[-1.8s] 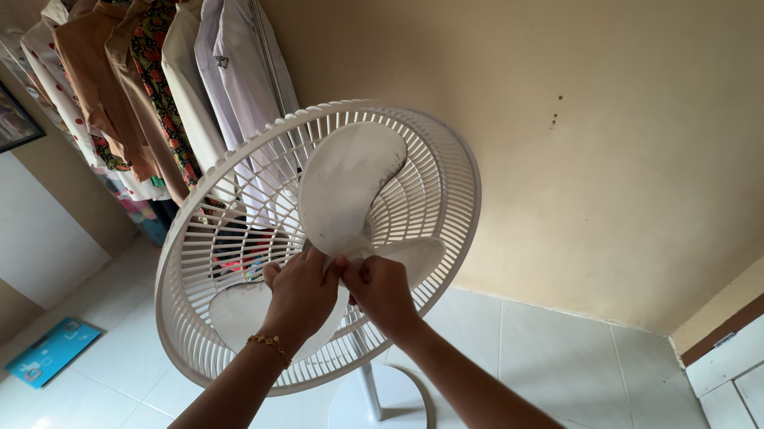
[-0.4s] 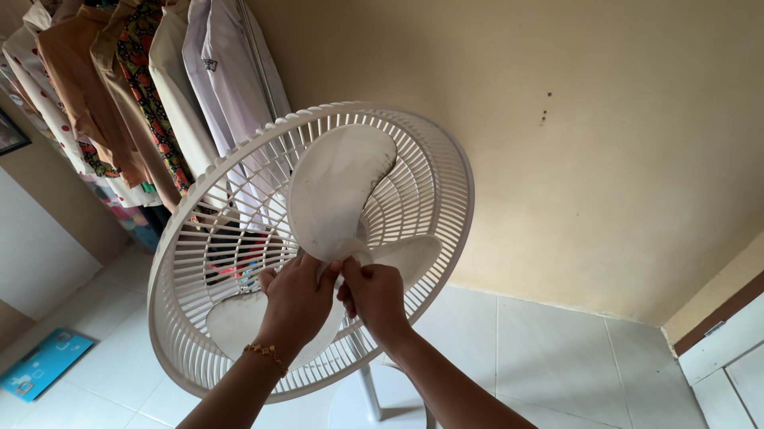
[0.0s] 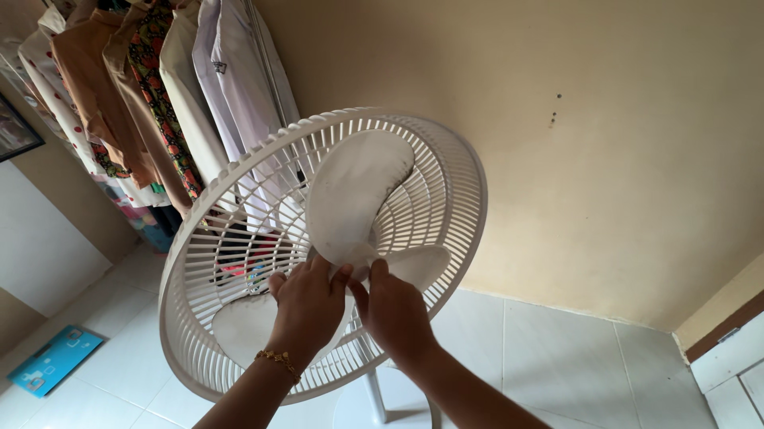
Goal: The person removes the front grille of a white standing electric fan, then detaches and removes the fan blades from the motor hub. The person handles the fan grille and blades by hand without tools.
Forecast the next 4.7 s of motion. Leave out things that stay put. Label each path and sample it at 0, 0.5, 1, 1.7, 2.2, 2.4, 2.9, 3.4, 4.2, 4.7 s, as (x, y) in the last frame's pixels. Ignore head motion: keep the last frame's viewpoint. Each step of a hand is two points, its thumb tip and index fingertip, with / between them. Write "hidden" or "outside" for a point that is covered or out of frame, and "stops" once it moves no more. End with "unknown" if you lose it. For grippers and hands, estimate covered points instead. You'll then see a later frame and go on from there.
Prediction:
white standing fan: (325, 250) (325, 250) (331, 260) (348, 282) (360, 277) (364, 270) (370, 265) (368, 265) (367, 274) (366, 280)
white three-blade fan propeller: (351, 248) (354, 249) (352, 261) (354, 292) (347, 286) (345, 286) (343, 286) (344, 288) (344, 296) (343, 300)
small white blade cap nut: (364, 269) (362, 268) (359, 284) (358, 309) (343, 308) (348, 307) (359, 296) (366, 292) (368, 301) (375, 305)
left hand: (341, 268)/(335, 273) (346, 265)/(336, 276) (343, 279)/(326, 274) (364, 313)/(356, 324) (350, 305)/(333, 321) (351, 304)/(337, 321) (350, 296)/(344, 309) (346, 298)/(351, 313) (351, 309)/(343, 321) (352, 309)/(350, 326)
right hand: (347, 282)/(367, 282) (350, 281)/(372, 278) (366, 281)/(382, 288) (375, 304)/(388, 297) (380, 306)/(378, 307) (377, 309)/(379, 310) (377, 303)/(374, 301) (380, 302)/(375, 302) (380, 306)/(375, 305) (377, 311)/(374, 309)

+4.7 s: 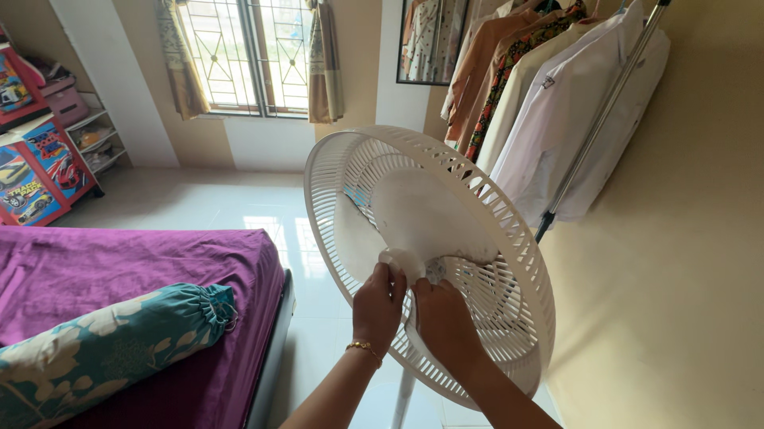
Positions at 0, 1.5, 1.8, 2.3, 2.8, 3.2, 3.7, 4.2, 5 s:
white standing fan: (430, 265) (425, 265) (428, 277) (419, 290) (408, 259) (402, 258) (410, 251) (423, 258) (446, 195)
white three-blade fan propeller: (406, 260) (406, 262) (409, 274) (394, 270) (394, 270) (394, 270) (394, 270) (394, 270) (422, 247)
small white blade cap nut: (388, 259) (382, 264) (386, 274) stops
left hand: (402, 271)/(393, 280) (402, 272)/(387, 285) (387, 272)/(371, 276) (365, 167)/(356, 139) (370, 127)/(367, 123) (370, 129)/(368, 130) (421, 109)/(396, 131) (453, 100)/(408, 134) (442, 88)/(420, 78)
right hand: (418, 296)/(420, 295) (414, 299)/(422, 298) (417, 307)/(429, 307) (492, 308)/(543, 267) (515, 238)/(526, 213) (507, 230)/(520, 211) (564, 203)/(555, 204) (597, 189)/(571, 212) (420, 276)/(444, 277)

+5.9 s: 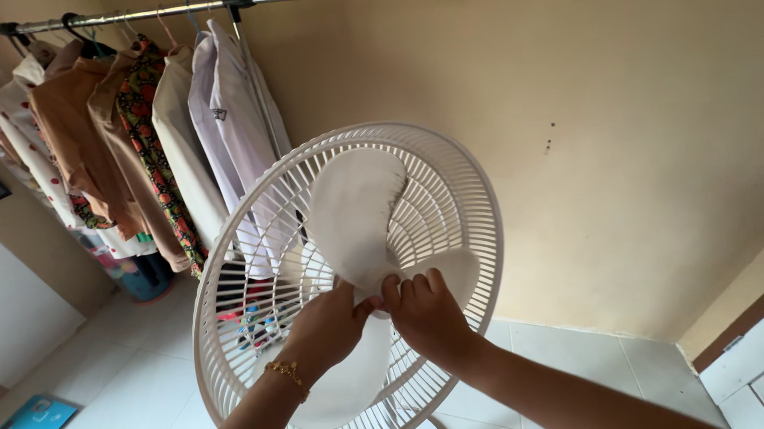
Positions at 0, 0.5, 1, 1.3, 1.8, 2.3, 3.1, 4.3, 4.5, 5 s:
white three-blade fan propeller: (370, 284) (370, 277) (372, 274) (367, 272) (374, 274) (377, 269) (349, 275) (351, 330) (359, 316) (347, 315)
small white blade cap nut: (381, 304) (376, 300) (382, 294) (381, 291) (390, 292) (389, 285) (367, 302) (330, 349) (326, 336) (317, 341)
left hand: (375, 301)/(357, 290) (367, 290)/(351, 282) (379, 295)/(362, 282) (378, 287)/(360, 286) (382, 286)/(369, 277) (380, 280)/(366, 276) (357, 291)/(334, 277) (349, 340)/(329, 365) (347, 342)/(331, 364) (333, 336)/(327, 360)
right hand: (390, 301)/(397, 285) (371, 305)/(391, 289) (388, 291)/(396, 318) (379, 294)/(395, 312) (385, 285)/(395, 311) (384, 281)/(395, 305) (368, 297)/(399, 292) (356, 324)/(341, 344) (353, 307)/(332, 344) (344, 310)/(321, 347)

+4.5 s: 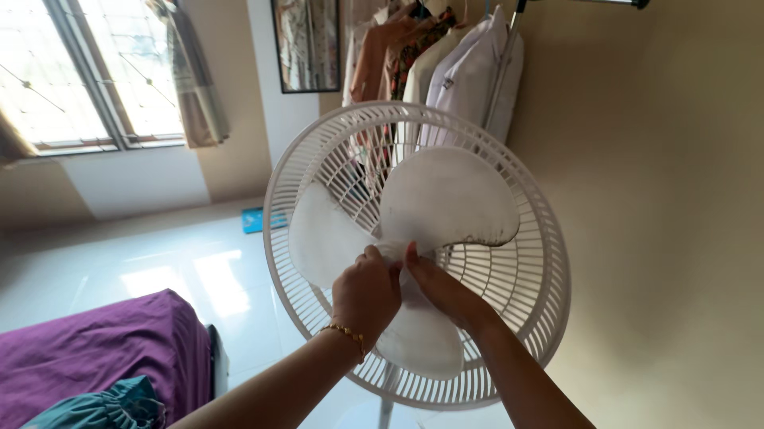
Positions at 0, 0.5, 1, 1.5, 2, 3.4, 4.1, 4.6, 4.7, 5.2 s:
small white blade cap nut: (387, 254) (377, 250) (376, 250) (377, 252) (380, 251) (400, 264) (407, 255) (410, 254) (409, 253) (404, 248)
left hand: (395, 270)/(375, 274) (389, 256)/(375, 269) (389, 250)/(378, 273) (389, 252)/(380, 273) (397, 255)/(381, 272) (379, 246)/(377, 248) (394, 282)/(387, 268) (397, 270)/(386, 259) stops
right hand: (413, 246)/(392, 268) (406, 244)/(384, 263) (406, 241)/(389, 261) (409, 238)/(384, 262) (410, 239)/(384, 264) (405, 277)/(410, 268) (424, 266)/(419, 253) (418, 261)/(424, 252) (412, 262)/(422, 256) (396, 252)/(416, 257)

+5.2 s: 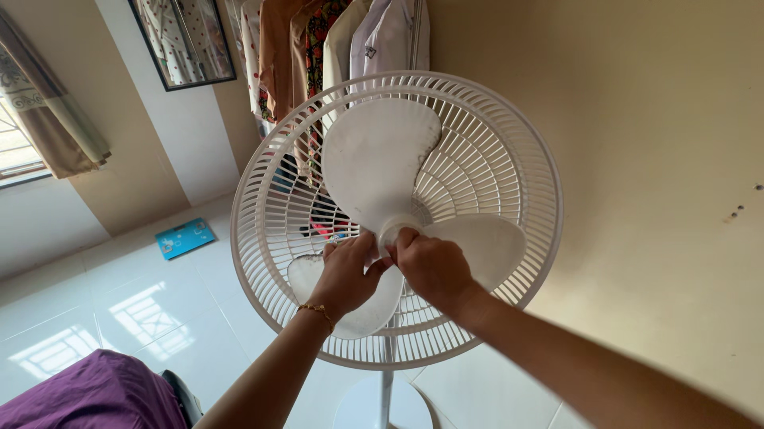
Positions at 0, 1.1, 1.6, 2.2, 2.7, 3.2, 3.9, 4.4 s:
left hand: (389, 262)/(373, 256) (389, 253)/(380, 240) (391, 248)/(385, 233) (388, 249)/(384, 235) (386, 250)/(385, 237) (390, 255)/(382, 245) (392, 263)/(380, 252) (392, 265)/(380, 252)
right hand: (390, 247)/(412, 246) (409, 246)/(409, 235) (404, 221)/(404, 250) (409, 244)/(417, 231) (416, 220)/(393, 259) (395, 244)/(417, 236) (412, 258)/(419, 236) (416, 267)/(411, 241)

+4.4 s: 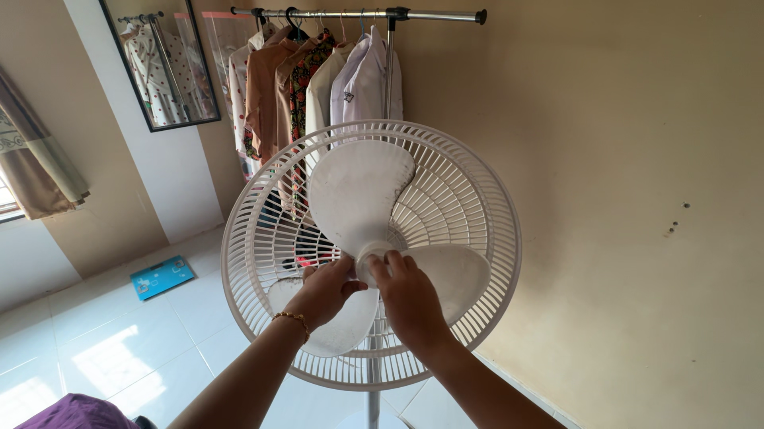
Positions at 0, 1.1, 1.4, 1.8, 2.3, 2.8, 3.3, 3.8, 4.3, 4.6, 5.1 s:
white three-blade fan propeller: (375, 255) (377, 259) (376, 258) (383, 263) (385, 297) stops
small white blade cap nut: (375, 263) (389, 270) (394, 276) (391, 276) (377, 307) outside outside outside outside outside hidden
left hand: (364, 285)/(354, 274) (368, 286)/(356, 273) (368, 283)/(352, 258) (367, 285)/(349, 257) (369, 306)/(364, 309) outside outside outside outside outside outside
right hand: (383, 284)/(379, 261) (388, 277)/(393, 266) (396, 276)/(398, 272) (395, 281)/(396, 272) (384, 317)/(376, 302) outside outside outside outside outside outside

